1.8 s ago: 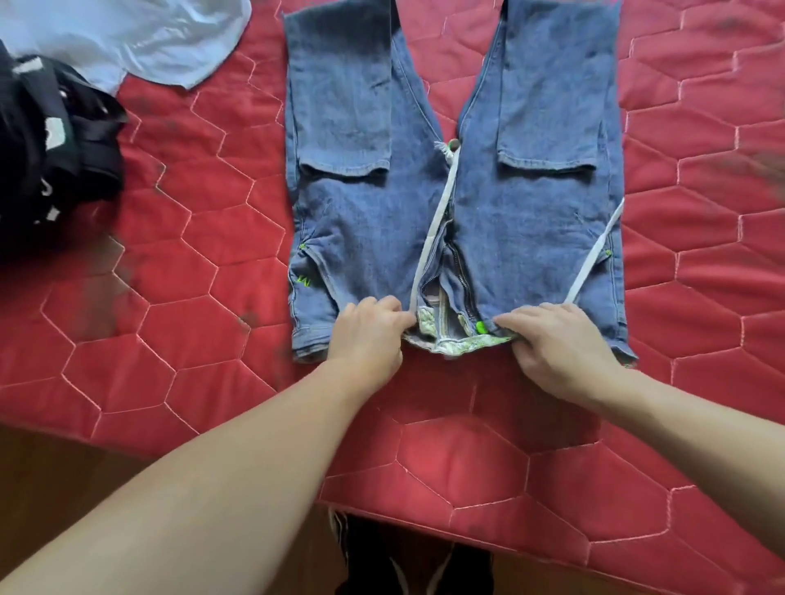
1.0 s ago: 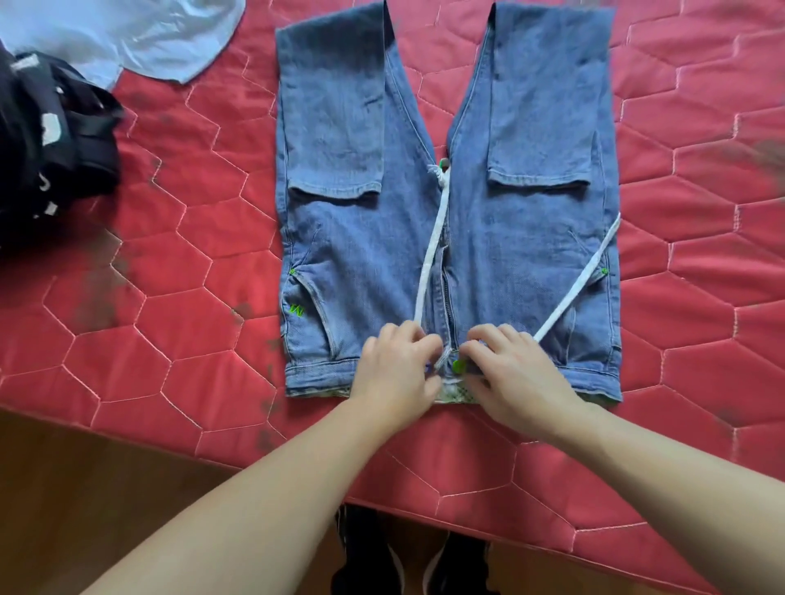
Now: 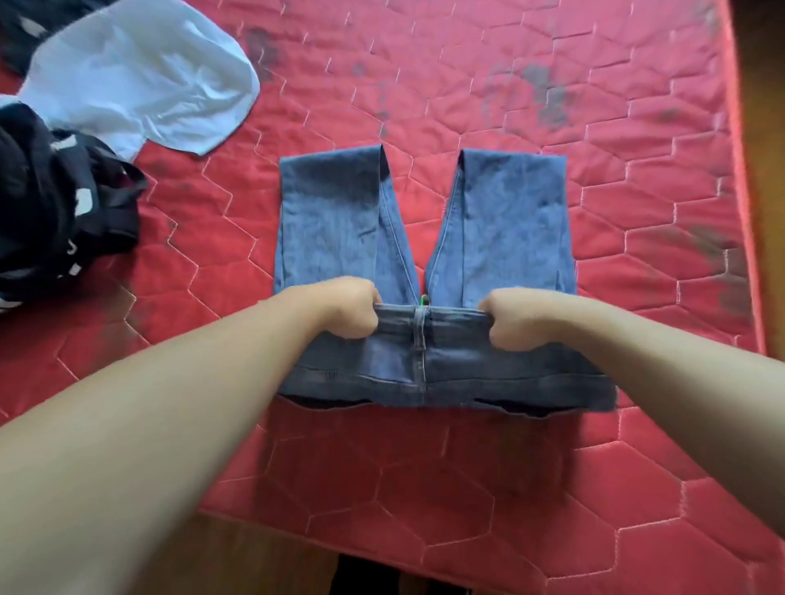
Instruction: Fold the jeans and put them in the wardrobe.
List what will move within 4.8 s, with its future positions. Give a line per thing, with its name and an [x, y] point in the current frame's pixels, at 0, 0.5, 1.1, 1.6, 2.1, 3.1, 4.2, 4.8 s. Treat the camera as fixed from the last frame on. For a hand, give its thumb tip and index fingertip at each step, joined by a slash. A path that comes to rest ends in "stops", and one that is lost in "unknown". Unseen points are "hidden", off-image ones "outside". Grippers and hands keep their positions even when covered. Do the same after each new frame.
blue jeans: [429, 313] [422, 291] [421, 284] [424, 286] [422, 283] [436, 310] [425, 308] [417, 311]
left hand: [353, 318]/[363, 328] [396, 334]/[393, 296] [450, 363]/[453, 327] [454, 403]/[452, 342] [464, 312]/[468, 267] [472, 169]/[478, 162] [457, 387]/[467, 371] [375, 282]/[373, 256]
right hand: [503, 332]/[494, 334] [434, 338]/[438, 304] [484, 357]/[487, 321] [544, 372]/[598, 360] [499, 312]/[512, 272] [532, 177]/[531, 168] [544, 404]/[536, 395] [447, 303]/[446, 292]

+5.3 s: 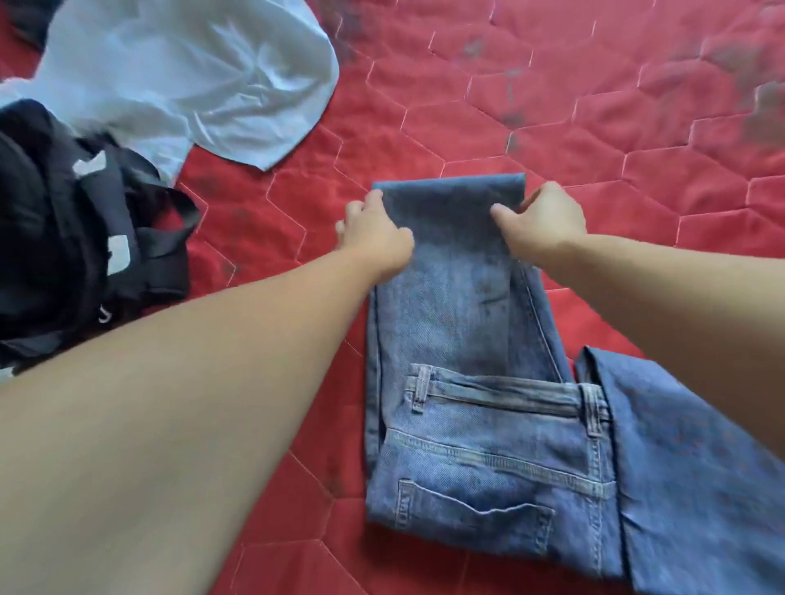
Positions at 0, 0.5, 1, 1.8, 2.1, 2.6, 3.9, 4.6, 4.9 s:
blue jeans: [527, 417] [506, 390] [527, 390] [615, 453] [616, 477] [606, 477] [743, 484] [729, 516] [730, 525]
left hand: [395, 231]/[377, 194] [400, 191]/[414, 164] [396, 197]/[410, 188] [439, 498]/[462, 482] [475, 573]/[459, 525] [430, 489]/[412, 467] [694, 475]/[609, 398] [734, 499]/[652, 482] [710, 497]/[714, 518]
right hand: [498, 209]/[515, 219] [501, 178]/[505, 157] [481, 195]/[479, 183] [544, 518]/[524, 481] [522, 557]/[508, 516] [471, 517]/[477, 449] outside outside/[767, 534] outside/[745, 520]

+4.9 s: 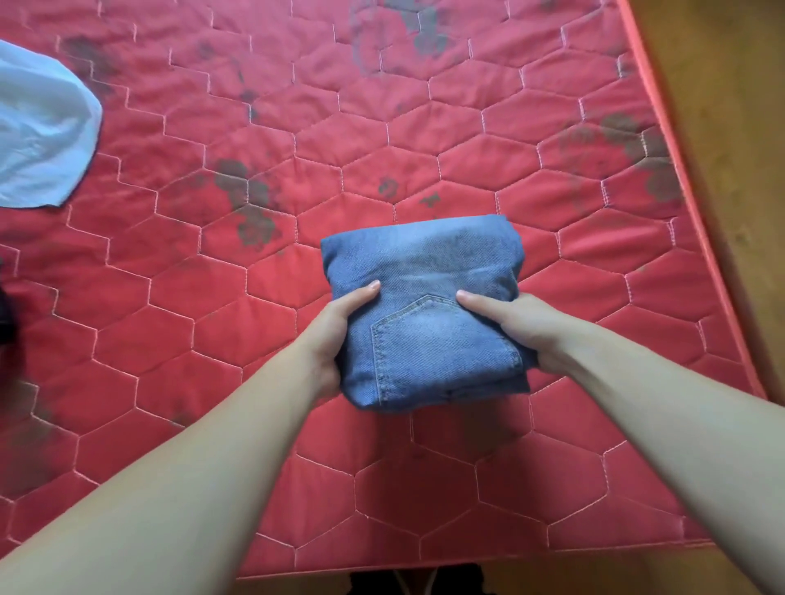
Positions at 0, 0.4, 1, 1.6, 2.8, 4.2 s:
blue jeans: [427, 309] outside hidden hidden hidden hidden
left hand: [389, 291]/[402, 306] outside unknown
right hand: [454, 298]/[458, 307] outside unknown

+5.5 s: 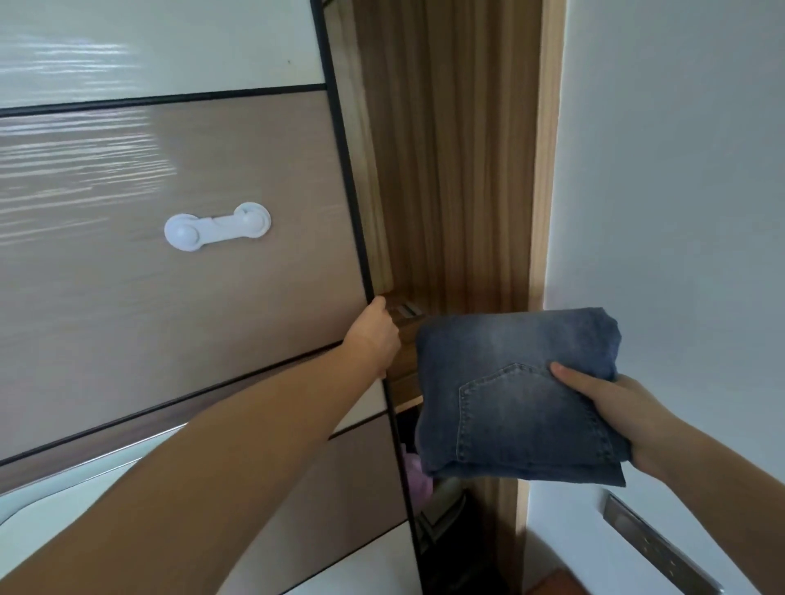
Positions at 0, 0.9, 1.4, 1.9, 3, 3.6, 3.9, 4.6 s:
blue jeans: [520, 395] [291, 450] [249, 475] [193, 511] [183, 448] [232, 410] [238, 394] [235, 359]
sliding wardrobe door with white latch: [190, 294] outside outside outside outside outside outside hidden
left hand: [391, 366]/[380, 340] [241, 410]/[249, 383] [218, 438]/[210, 405] [90, 489]/[79, 445] [186, 444]/[189, 439] [257, 432]/[234, 393] [255, 429]/[251, 393] [250, 393]/[241, 367]
right hand: [548, 363]/[555, 381] [352, 394]/[367, 393] [335, 403]/[355, 397] [276, 435]/[302, 433] [271, 401]/[280, 406] [266, 417]/[282, 375] [277, 415]/[270, 384] [277, 378]/[279, 350]

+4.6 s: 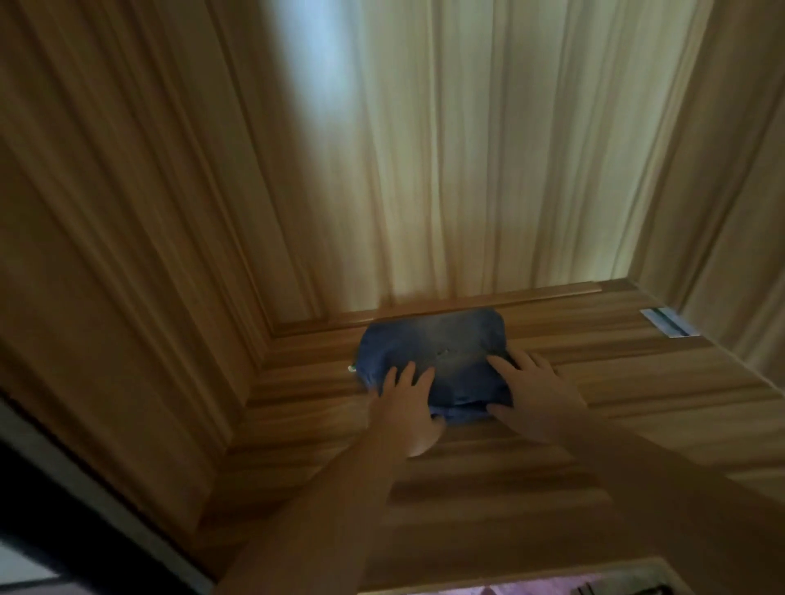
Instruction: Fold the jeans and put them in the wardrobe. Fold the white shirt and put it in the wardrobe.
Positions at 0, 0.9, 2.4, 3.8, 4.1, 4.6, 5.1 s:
blue jeans: [435, 362] [330, 463] hidden hidden hidden hidden hidden

